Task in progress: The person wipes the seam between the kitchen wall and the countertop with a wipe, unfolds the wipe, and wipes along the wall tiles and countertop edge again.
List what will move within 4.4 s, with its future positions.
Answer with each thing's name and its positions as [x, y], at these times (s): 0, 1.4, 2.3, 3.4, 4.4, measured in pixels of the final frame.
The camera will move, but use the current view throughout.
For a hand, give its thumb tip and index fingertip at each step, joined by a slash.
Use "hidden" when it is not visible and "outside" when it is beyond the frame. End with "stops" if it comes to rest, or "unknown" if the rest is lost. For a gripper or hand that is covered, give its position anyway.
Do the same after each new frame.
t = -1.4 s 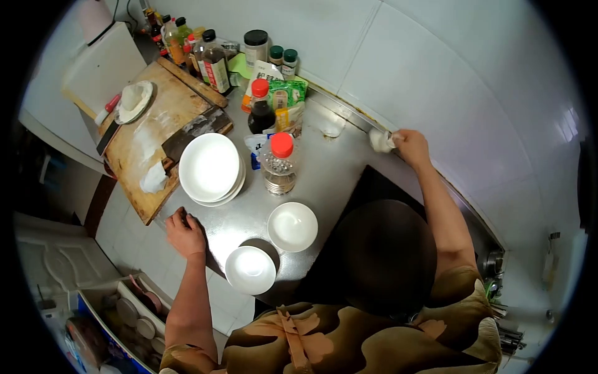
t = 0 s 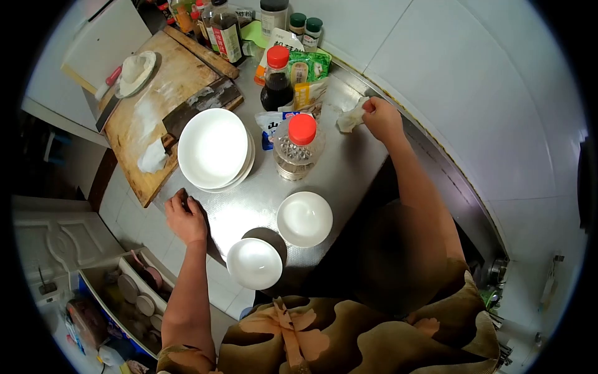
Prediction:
stained white wipe: [352, 117] [342, 113] [346, 116] [337, 119] [354, 120]
right hand: [363, 115]/[364, 108] [350, 113]/[348, 111] [354, 116]/[349, 115] [344, 117]/[340, 116] [360, 122]/[356, 120]

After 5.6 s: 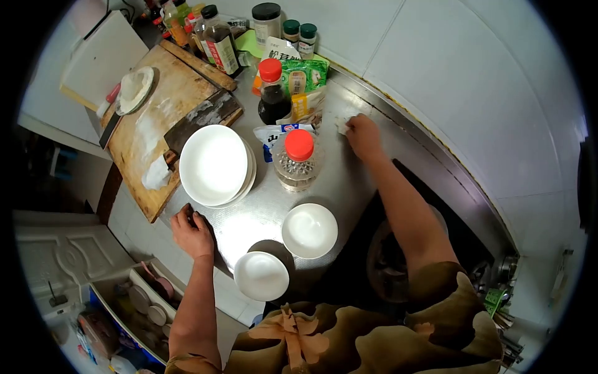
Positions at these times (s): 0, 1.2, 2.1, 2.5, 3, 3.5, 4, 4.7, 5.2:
stained white wipe: [344, 129] [356, 116] [358, 123] [360, 116] [352, 125] [331, 116] [329, 122] [352, 122] [345, 122]
right hand: [352, 126]/[351, 124] [359, 119]/[357, 115] [367, 121]/[366, 119] [369, 112]/[367, 109] [366, 122]/[366, 108] [337, 118]/[339, 115] [338, 117]/[339, 116] [356, 122]/[357, 121] [357, 121]/[357, 120]

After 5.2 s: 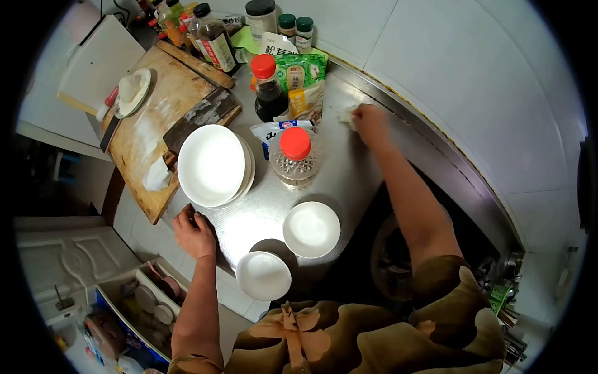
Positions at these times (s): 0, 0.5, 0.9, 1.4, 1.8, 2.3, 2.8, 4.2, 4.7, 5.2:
stained white wipe: [347, 117] [345, 120] [332, 115] [353, 112] [358, 115] [345, 117] [347, 109] [339, 110] [355, 117] [375, 105]
right hand: [359, 116]/[358, 114] [353, 119]/[356, 117] [342, 109]/[341, 109] [358, 114]/[358, 111] [364, 117]/[364, 115] [356, 116]/[356, 114] [351, 111]/[349, 111] [352, 108]/[349, 106] [365, 118]/[361, 117] [380, 112]/[374, 103]

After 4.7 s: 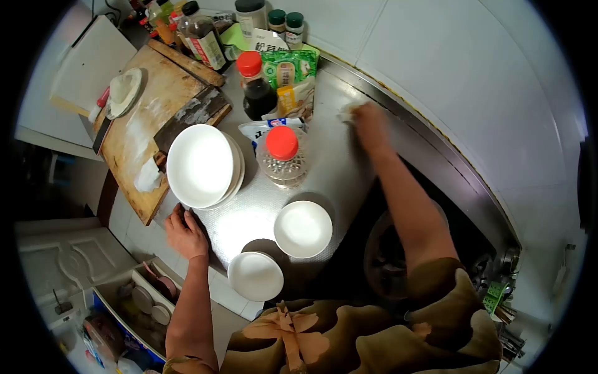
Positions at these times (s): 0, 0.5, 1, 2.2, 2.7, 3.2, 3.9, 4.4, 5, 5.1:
stained white wipe: [348, 114] [368, 101] [396, 98] [523, 239] [530, 289] [555, 227] [499, 203] [502, 227] [522, 245] [519, 247]
left hand: [186, 213]/[179, 206] [186, 212]/[178, 205] [186, 213]/[178, 207] [483, 298]/[526, 208] [520, 294]/[542, 292] [531, 235]/[538, 222] [464, 193]/[467, 191] [524, 223]/[511, 213] [507, 286]/[493, 255] [503, 291]/[499, 261]
right hand: [358, 115]/[353, 113] [372, 108]/[366, 100] [408, 98]/[394, 97] [548, 214]/[545, 204] [547, 252]/[546, 251] [581, 205]/[577, 195] [547, 178]/[533, 167] [510, 218]/[503, 199] [523, 233]/[528, 205] [521, 236]/[528, 208]

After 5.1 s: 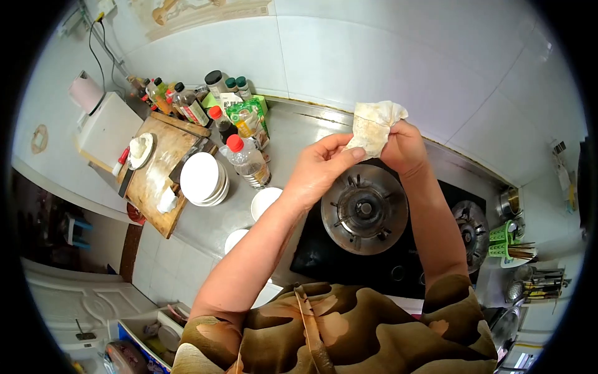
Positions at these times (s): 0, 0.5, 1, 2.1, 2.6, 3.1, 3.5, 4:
stained white wipe: [374, 127] [346, 131] [329, 136] [279, 134] [281, 124] [293, 123] [289, 139] [299, 135]
left hand: [359, 150]/[360, 142] [330, 143]/[325, 136] [243, 187]/[242, 175] [198, 218]/[191, 211] stops
right hand: [388, 125]/[369, 104] [366, 134]/[361, 126] [334, 139]/[334, 135] [285, 130]/[282, 130] [284, 125]/[280, 125] [293, 125]/[296, 125] [295, 131]/[297, 130] [304, 129]/[306, 128]

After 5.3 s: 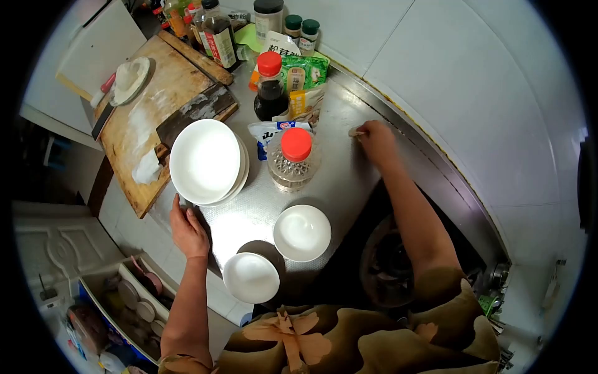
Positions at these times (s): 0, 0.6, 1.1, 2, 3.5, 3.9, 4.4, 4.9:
stained white wipe: [355, 133] [365, 122] [357, 135] [356, 120] [353, 75] [422, 133] [362, 79] [451, 159]
right hand: [364, 132]/[365, 129] [367, 120]/[364, 119] [364, 132]/[363, 130] [359, 121]/[357, 119] [361, 83]/[359, 81] [426, 137]/[422, 133] [371, 89]/[368, 89] [454, 165]/[451, 160]

